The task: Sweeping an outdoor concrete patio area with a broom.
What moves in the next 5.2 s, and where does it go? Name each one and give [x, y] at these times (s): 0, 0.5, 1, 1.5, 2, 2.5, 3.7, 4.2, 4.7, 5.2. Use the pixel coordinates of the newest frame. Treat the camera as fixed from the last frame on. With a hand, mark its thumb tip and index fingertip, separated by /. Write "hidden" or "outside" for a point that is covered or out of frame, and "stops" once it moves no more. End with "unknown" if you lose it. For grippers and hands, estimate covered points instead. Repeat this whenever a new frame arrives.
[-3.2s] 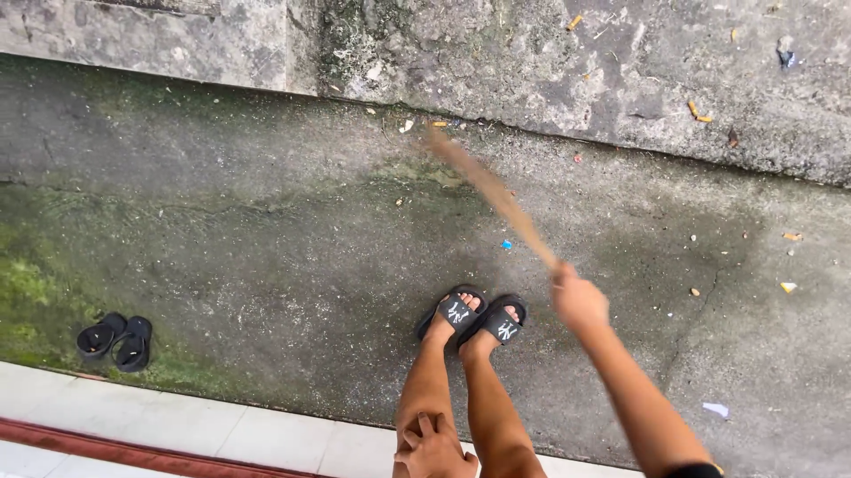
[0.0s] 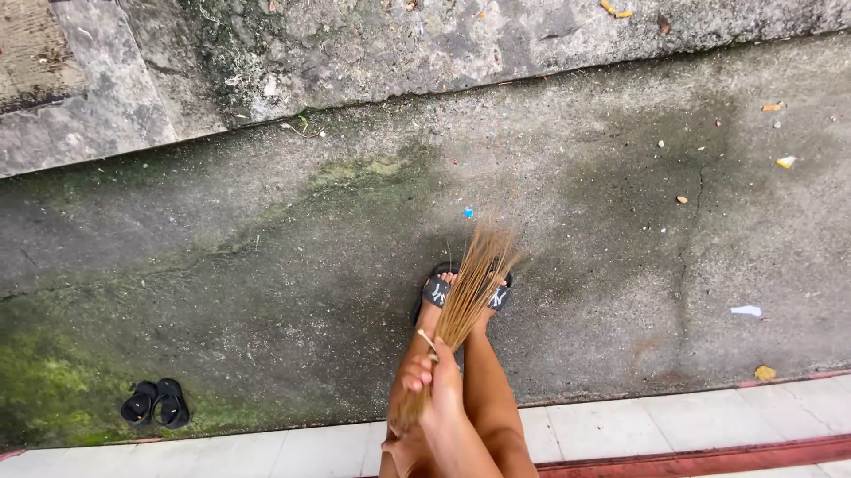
stick broom: [460, 312] [455, 268] [281, 243] [379, 196] [438, 91] [628, 280] outside [845, 291] outside outside
small blue plastic scrap: [468, 212] [331, 92] outside outside outside outside outside outside outside hidden
right hand: [432, 334]/[421, 327] [424, 293]/[414, 287] [362, 317]/[368, 310] [464, 245]/[456, 213] [491, 137]/[497, 123] [587, 375]/[593, 365] [840, 427]/[816, 427] [774, 164]/[783, 167] [759, 171]/[767, 174] outside

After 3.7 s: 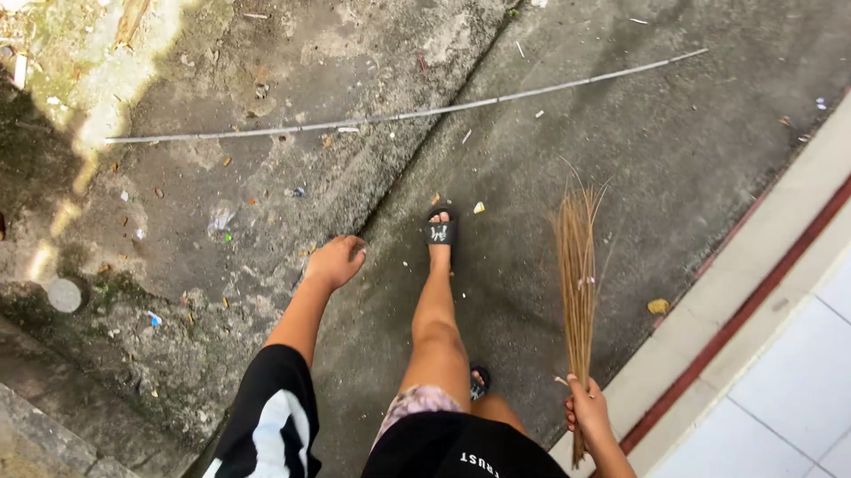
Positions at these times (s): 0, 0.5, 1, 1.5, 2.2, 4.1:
stick broom: [578, 319] [568, 251] [608, 254] outside outside hidden
long thin white strip: [412, 114] [412, 114] [457, 130] [518, 21] outside hidden
left hand: [363, 253]/[359, 243] [389, 133]/[375, 117] [395, 144]/[380, 151] [441, 3]/[390, 24] unknown
right hand: [571, 378]/[571, 385] [468, 217]/[479, 209] [466, 226]/[477, 218] [801, 117]/outside outside unknown

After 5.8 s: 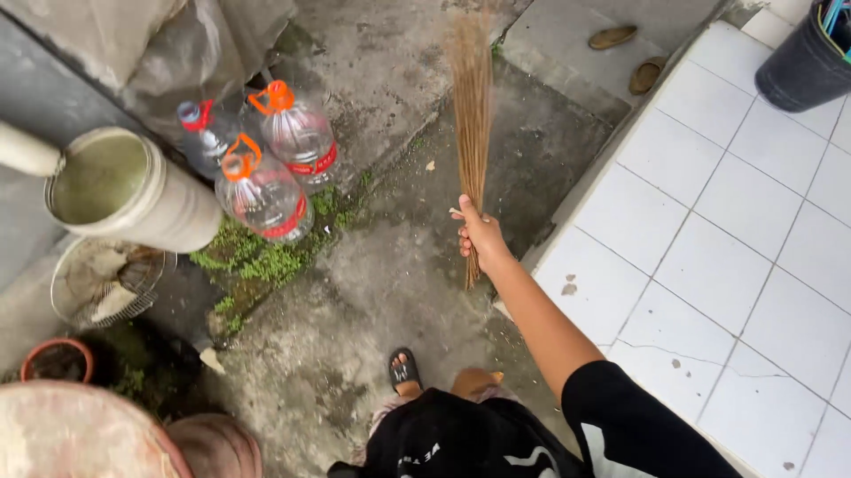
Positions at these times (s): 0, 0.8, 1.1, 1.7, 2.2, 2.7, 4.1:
stick broom: [472, 153] outside outside outside [500, 69] [526, 133] [572, 109]
left hand: [199, 425]/[188, 422] [324, 195]/[317, 196] [323, 75]/[318, 72] [429, 2]/[426, 2] [457, 21]/[462, 15] [464, 15]/[468, 13] [482, 21]/[489, 24]
right hand: [464, 197]/[454, 218] [514, 4]/[507, 32] outside outside [496, 79]/[493, 96] [495, 120]/[484, 130] [551, 109]/[537, 111]

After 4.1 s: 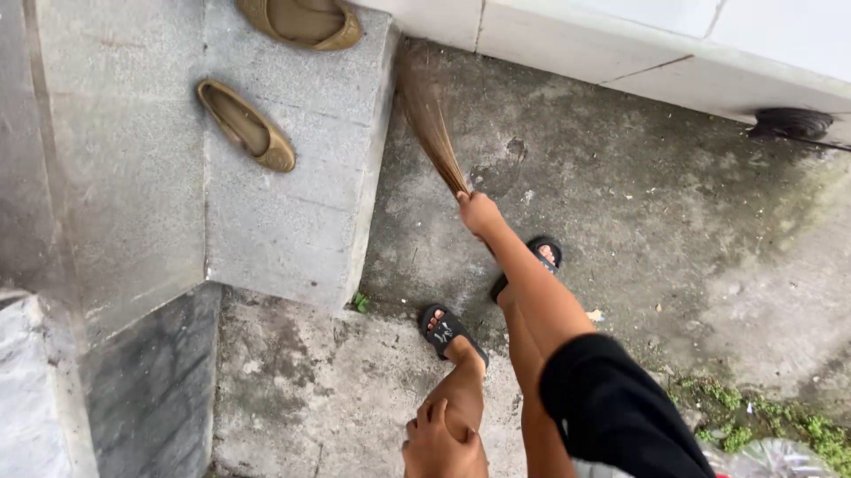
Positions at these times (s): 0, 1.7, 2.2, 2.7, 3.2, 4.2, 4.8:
stick broom: [439, 146] [593, 239] [730, 270] [687, 371] [755, 308] [736, 314] [745, 391]
pale dry leaf: [594, 315] [594, 315] [654, 313] [721, 311] [796, 308] outside outside
left hand: [470, 433]/[439, 400] [490, 397]/[476, 350] [541, 365]/[552, 304] [616, 307]/[649, 256] [608, 241]/[642, 206] [653, 234]/[667, 206] [759, 359]/[777, 307]
right hand: [469, 190]/[473, 209] [599, 286]/[596, 298] [717, 329]/[693, 339] [664, 380]/[640, 361] [744, 284]/[738, 264] [704, 309]/[688, 300] [721, 396]/[704, 388]

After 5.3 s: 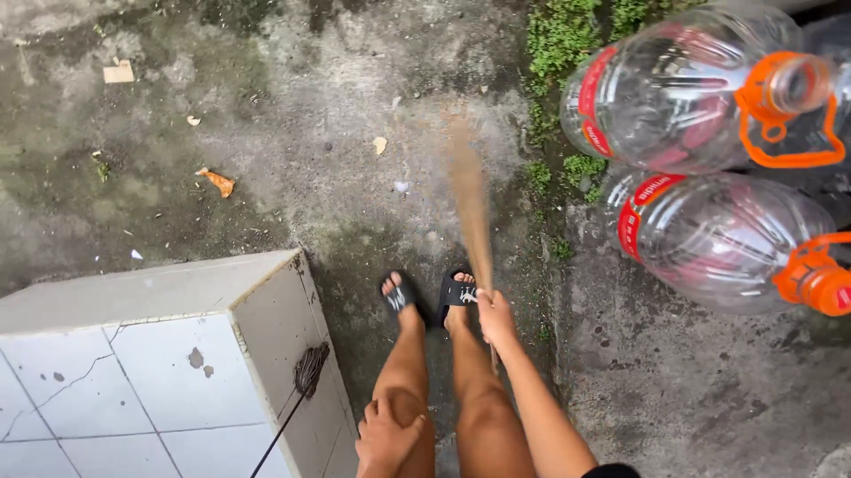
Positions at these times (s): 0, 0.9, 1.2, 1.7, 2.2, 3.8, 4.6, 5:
stick broom: [475, 232] [361, 162] [347, 121] [227, 60] outside outside outside outside
left hand: [425, 426]/[388, 389] [373, 364]/[336, 339] [367, 350]/[339, 331] [342, 301]/[320, 296] [314, 217]/[287, 222] [242, 109]/[216, 102] [254, 104]/[239, 100] [252, 101]/[240, 98]
right hand: [478, 291]/[480, 296] [363, 207]/[365, 218] [334, 159]/[330, 173] [260, 99]/[269, 114] outside outside outside outside

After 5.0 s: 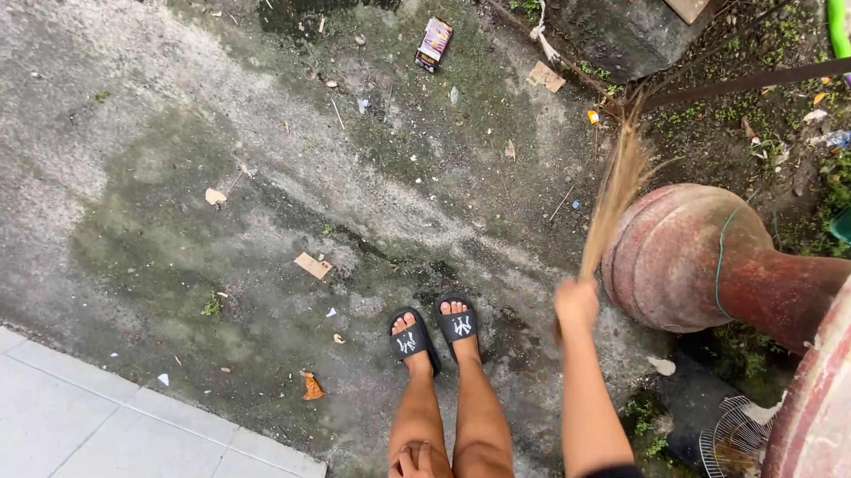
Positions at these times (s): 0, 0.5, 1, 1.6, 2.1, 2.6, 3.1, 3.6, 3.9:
stick broom: [605, 219] [528, 239] [379, 117] [254, 285] [362, 207] [383, 267] [383, 264] [320, 312] [317, 343]
tan and red cardboard piece: [312, 266] [312, 266] [312, 266] [312, 266] [312, 266] [312, 266] [252, 164] stops
orange dry leaf: [311, 386] [311, 386] [311, 386] [311, 386] [311, 386] [311, 386] [311, 386] [311, 386] [258, 307]
left hand: [438, 460]/[424, 434] [452, 474]/[426, 432] outside/[430, 442] outside/[440, 445] outside/[432, 467] outside outside outside outside
right hand: [557, 270]/[574, 269] [483, 306]/[481, 303] [366, 171]/[373, 180] [378, 341]/[376, 320] [430, 275]/[432, 260] [437, 330]/[451, 321] [446, 328]/[456, 327] [411, 344]/[412, 335] [386, 382]/[394, 367]

